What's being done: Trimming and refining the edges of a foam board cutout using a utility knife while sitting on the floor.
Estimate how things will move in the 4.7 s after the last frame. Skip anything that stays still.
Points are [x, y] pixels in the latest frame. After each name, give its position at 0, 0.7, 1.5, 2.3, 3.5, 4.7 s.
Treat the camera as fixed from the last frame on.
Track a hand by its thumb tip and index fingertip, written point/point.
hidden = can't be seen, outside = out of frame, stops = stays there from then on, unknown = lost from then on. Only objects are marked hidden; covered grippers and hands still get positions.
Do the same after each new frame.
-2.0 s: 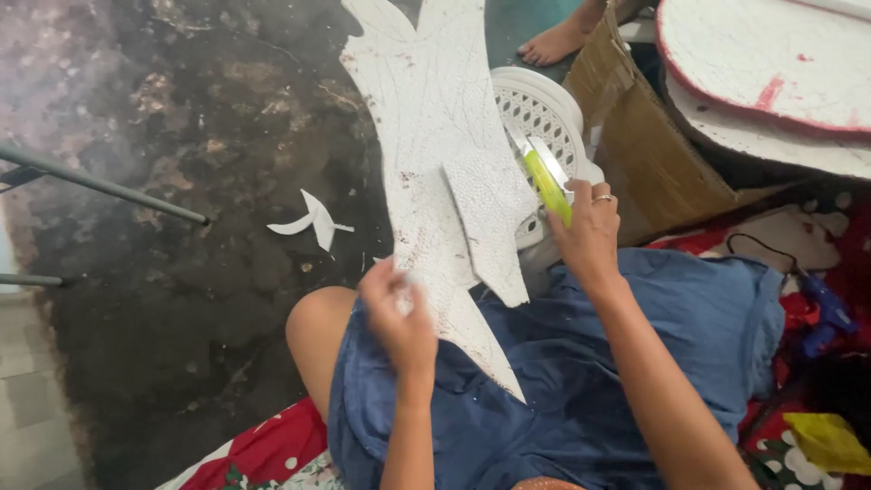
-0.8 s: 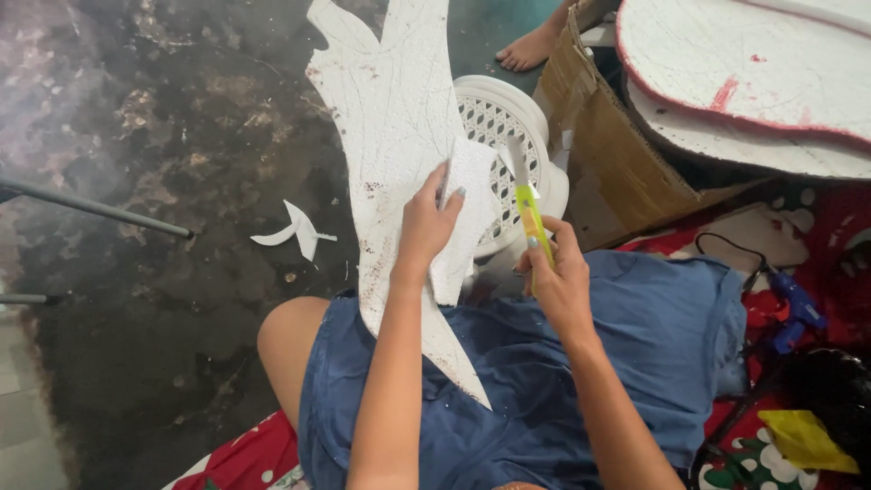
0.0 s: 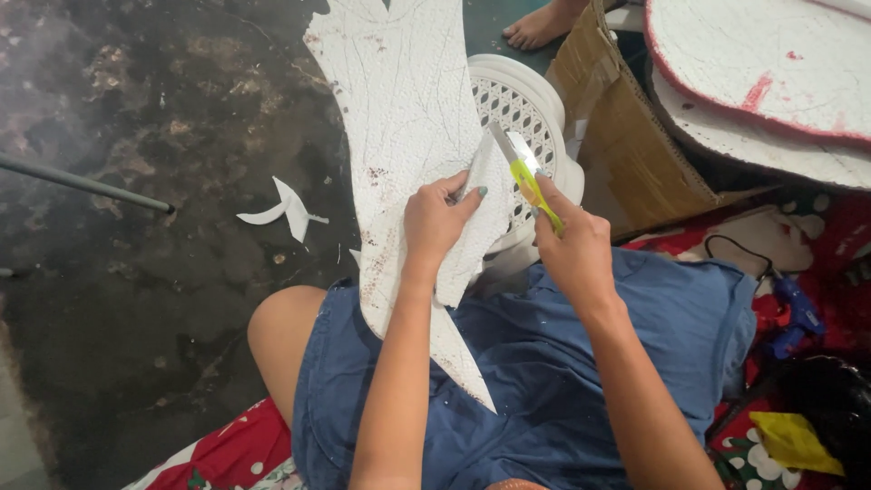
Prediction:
yellow utility knife: [525, 181] [515, 177] [521, 174] [517, 180] [516, 187] [525, 203]
small white foam piece: [478, 218] [473, 222] [482, 219] [478, 223] [481, 219] [491, 206]
left hand: [482, 196]/[466, 176] [479, 193]/[465, 175] [497, 169]/[479, 158] [485, 170]/[478, 151] [482, 166]/[475, 147] [485, 160]/[475, 144]
right hand: [543, 217]/[539, 176] [533, 211]/[526, 172] [539, 211]/[534, 171] [541, 214]/[531, 175] [539, 219]/[525, 184] [544, 238]/[539, 203]

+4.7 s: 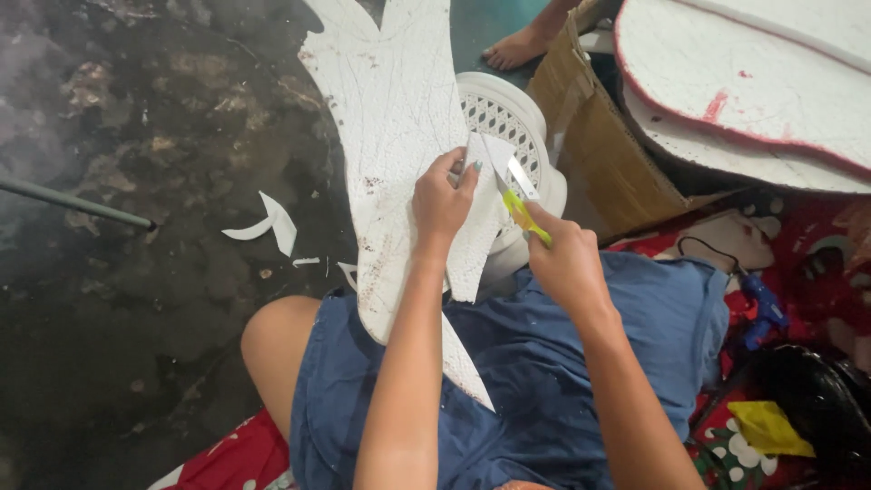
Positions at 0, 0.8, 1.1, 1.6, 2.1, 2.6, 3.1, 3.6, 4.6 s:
yellow utility knife: [514, 206] [529, 196] [519, 203] [516, 204] [508, 195] [510, 205] [507, 204] [505, 184] [508, 204]
small white foam piece: [480, 211] [476, 203] [476, 202] [478, 204] [476, 203] [476, 203] [476, 197] [470, 170] [467, 172]
left hand: [474, 168]/[463, 153] [475, 170]/[458, 163] [474, 170]/[459, 166] [475, 171]/[459, 167] [474, 169]/[459, 163] [471, 165]/[458, 161] [471, 161]/[457, 158] [470, 160]/[457, 170] [468, 157]/[450, 162]
right hand: [534, 237]/[527, 206] [550, 235]/[543, 192] [539, 241]/[532, 200] [537, 242]/[527, 201] [529, 224]/[520, 191] [530, 239]/[521, 202] [526, 235]/[518, 202] [529, 217]/[516, 181] [527, 238]/[520, 204]

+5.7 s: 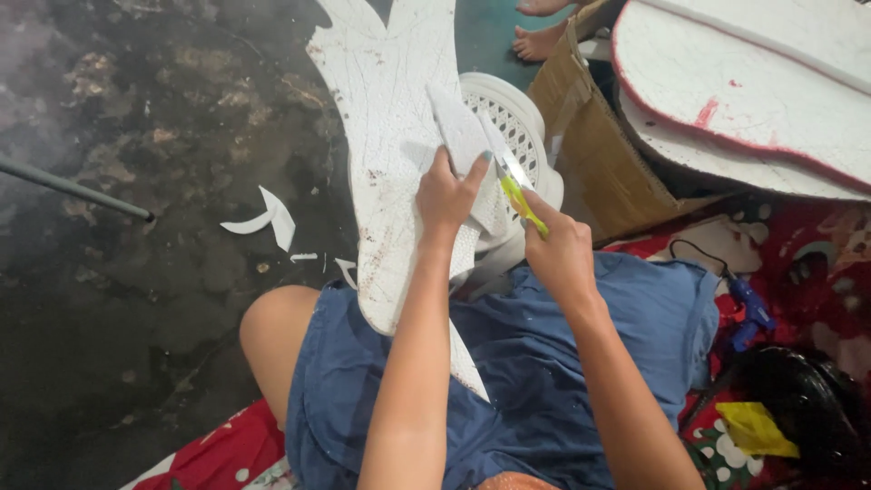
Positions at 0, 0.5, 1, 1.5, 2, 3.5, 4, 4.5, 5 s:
yellow utility knife: [512, 192] [516, 199] [513, 205] [510, 212] [502, 220] [572, 184] [523, 182] [542, 175] [573, 156]
small white foam piece: [470, 152] [465, 147] [465, 140] [462, 138] [458, 137] [466, 151] [459, 147] [457, 145] [492, 175]
left hand: [491, 159]/[464, 166] [485, 157]/[461, 166] [489, 153]/[461, 161] [487, 152]/[459, 154] [485, 152]/[459, 156] [498, 161]/[473, 163] [482, 157]/[467, 153] [484, 161]/[469, 155] [483, 195]/[492, 180]
right hand: [529, 225]/[524, 193] [533, 231]/[526, 200] [528, 237]/[525, 208] [527, 241]/[522, 210] [514, 257]/[512, 222] [557, 223]/[577, 201] [502, 211]/[508, 209] [524, 200]/[539, 191] [556, 182]/[557, 170]

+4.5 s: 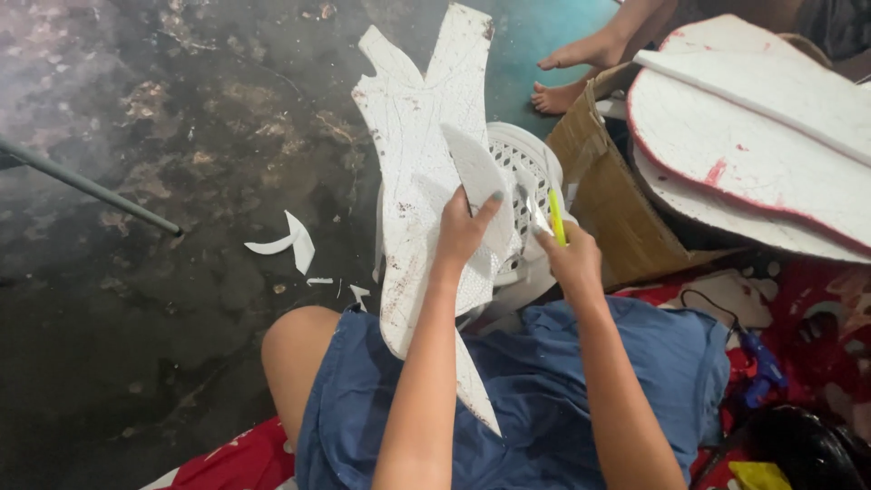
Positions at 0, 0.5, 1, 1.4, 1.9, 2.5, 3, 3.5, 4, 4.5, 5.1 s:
yellow utility knife: [555, 212] [586, 196] [617, 221] [633, 261] [554, 237] [536, 225] [531, 224] [527, 216] [530, 225] [525, 219] [526, 227]
small white foam piece: [479, 181] [510, 210] [542, 197] [509, 235] [506, 247] [504, 254] [505, 254] [505, 254] [505, 252] stops
left hand: [505, 197]/[489, 191] [502, 228]/[510, 215] [434, 180]/[459, 175] [498, 210]/[482, 187] [504, 213]/[497, 204] [501, 212]/[492, 209] [502, 213]/[492, 208] [503, 213]/[496, 208] [506, 209]/[497, 203] stops
right hand: [538, 235]/[552, 228] [570, 219]/[570, 208] [578, 219]/[596, 223] [614, 268]/[620, 254] [562, 273]/[561, 239] [547, 259]/[546, 221] [547, 258]/[545, 223] [534, 244]/[530, 213] [543, 253]/[538, 223] [539, 246]/[533, 219] [540, 256]/[533, 229]

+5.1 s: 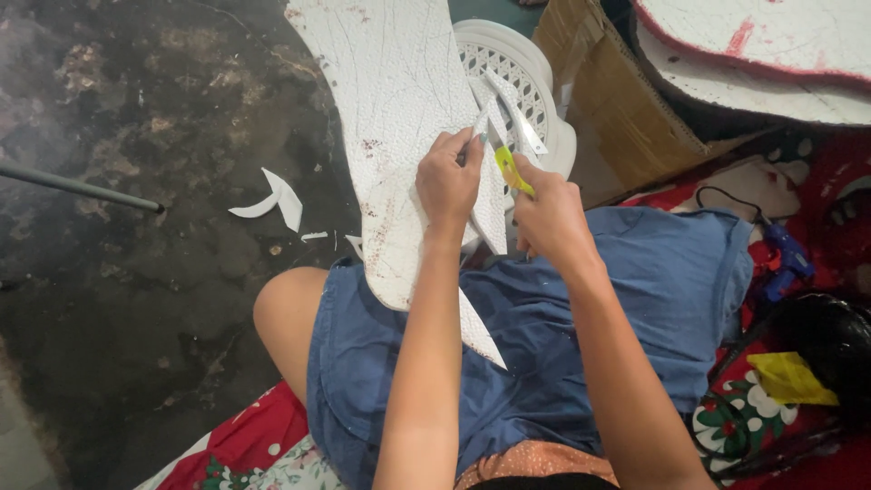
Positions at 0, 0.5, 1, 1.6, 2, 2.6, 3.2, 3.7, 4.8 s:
yellow utility knife: [506, 163] [501, 179] [499, 178] [498, 181] [499, 157] [497, 162] [494, 175] [500, 188] [491, 178]
small white foam piece: [489, 188] [488, 186] [485, 183] [485, 180] [486, 142] [481, 134] [477, 130] [481, 125] [474, 101]
left hand: [480, 139]/[472, 132] [473, 139]/[466, 132] [474, 139]/[467, 133] [475, 136]/[471, 127] [477, 143]/[465, 140] [473, 137]/[463, 140] [468, 136]/[458, 138] [474, 134]/[465, 136] [473, 139]/[457, 143]
right hand: [524, 196]/[516, 163] [517, 214]/[507, 181] [525, 213]/[511, 178] [519, 219]/[507, 181] [515, 195]/[502, 154] [516, 193]/[507, 152] [516, 211]/[502, 175] [522, 222]/[508, 184] [510, 213]/[499, 174]

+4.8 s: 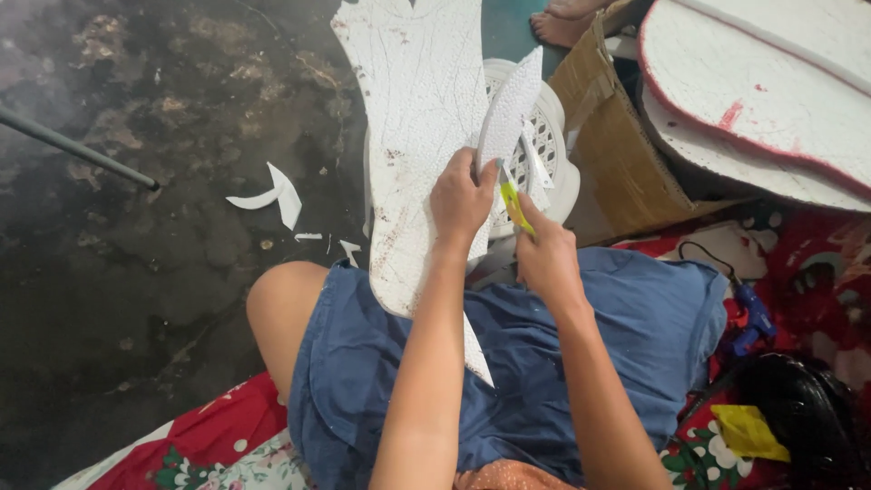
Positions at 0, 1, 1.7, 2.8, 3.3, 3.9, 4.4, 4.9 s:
yellow utility knife: [512, 200] [506, 225] [510, 235] [497, 189] stops
small white foam piece: [502, 129] [497, 121] [479, 121] [452, 113] [446, 112] [253, 245] [264, 178] [264, 178]
thin white foam strips: [531, 157] [531, 157] [531, 157] [503, 101] [505, 105] [488, 142] [609, 154] hidden
spare metal blade: [543, 171] [543, 171] [543, 171] [543, 171] [543, 171] [543, 171] [543, 171] [537, 136]
left hand: [498, 163]/[479, 164] [493, 165]/[474, 168] [486, 151]/[474, 161] [460, 148]/[459, 162] [453, 147]/[460, 163] [257, 248]/[241, 252] [257, 207]/[230, 209] [313, 226]/[291, 206]
right hand: [526, 234]/[518, 198] [517, 261]/[510, 222] [521, 269]/[515, 229] [523, 150]/[532, 116] [525, 148]/[531, 112] [514, 168]/[519, 144] [614, 197]/[623, 171] [533, 126]/[534, 104]

